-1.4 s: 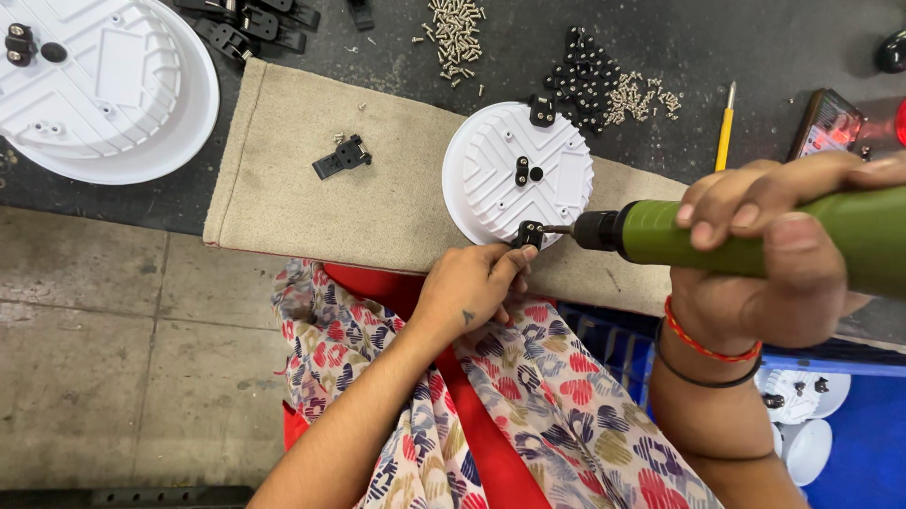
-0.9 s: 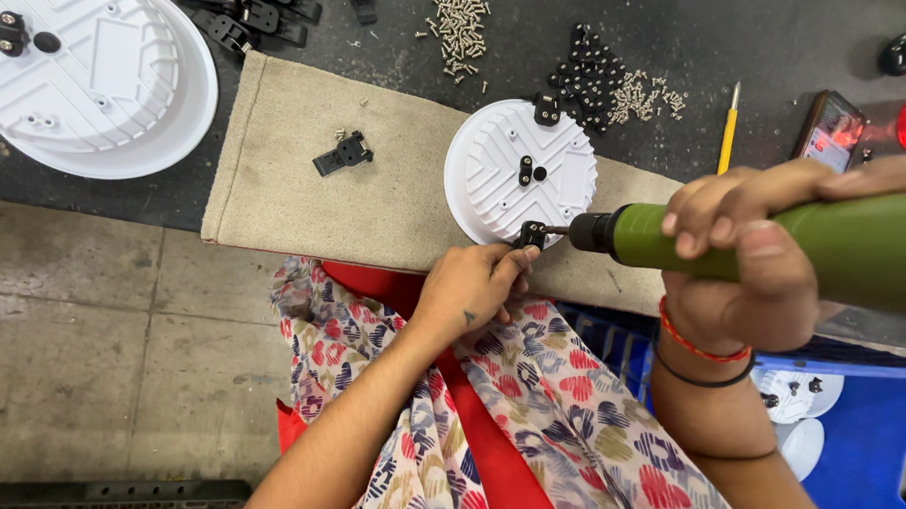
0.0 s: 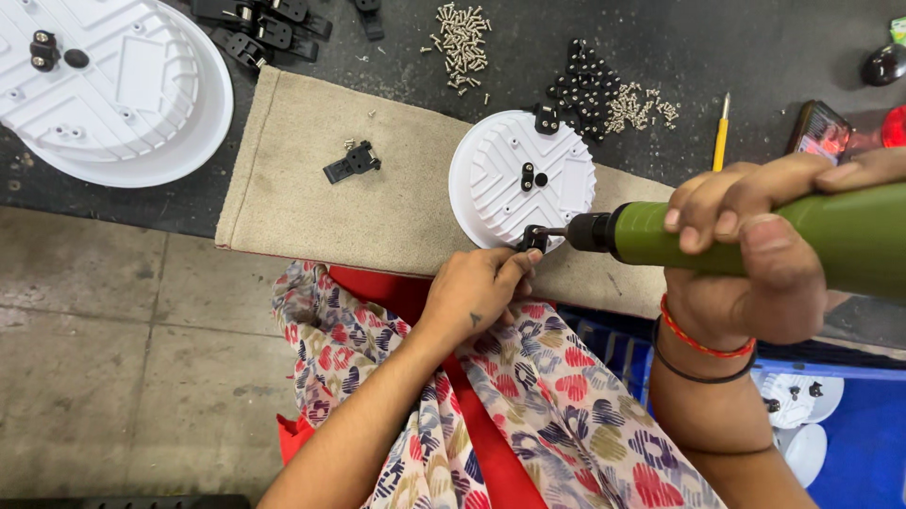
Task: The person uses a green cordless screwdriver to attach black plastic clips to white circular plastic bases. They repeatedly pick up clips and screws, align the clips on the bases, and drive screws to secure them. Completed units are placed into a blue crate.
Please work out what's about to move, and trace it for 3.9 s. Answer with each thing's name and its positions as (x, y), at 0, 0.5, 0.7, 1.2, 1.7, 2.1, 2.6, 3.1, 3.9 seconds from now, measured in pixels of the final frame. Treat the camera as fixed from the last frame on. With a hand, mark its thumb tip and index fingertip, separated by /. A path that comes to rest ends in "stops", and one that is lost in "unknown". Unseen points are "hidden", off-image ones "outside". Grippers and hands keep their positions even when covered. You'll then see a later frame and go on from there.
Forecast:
green electric screwdriver: (750, 238) (749, 237) (748, 239) (746, 240) (752, 245) (759, 197) outside stops
white round plastic base with black clips: (522, 181) (524, 180) (524, 180) (524, 181) (526, 182) (517, 191) (514, 242) (837, 334) (857, 259)
left hand: (532, 252)/(522, 292) (536, 253)/(525, 292) (537, 252)/(525, 291) (537, 253)/(524, 294) (538, 255)/(527, 301) (529, 255)/(514, 289) (489, 312)/(488, 325) (517, 375)/(507, 368) (491, 321)/(488, 311)
right hand: (772, 223)/(834, 183) (775, 231)/(833, 182) (767, 236)/(820, 174) (739, 236)/(796, 185) (719, 240)/(766, 171) (811, 189)/(827, 134) (625, 266)/(600, 257) (821, 327)/(830, 311) (784, 258)/(793, 259)

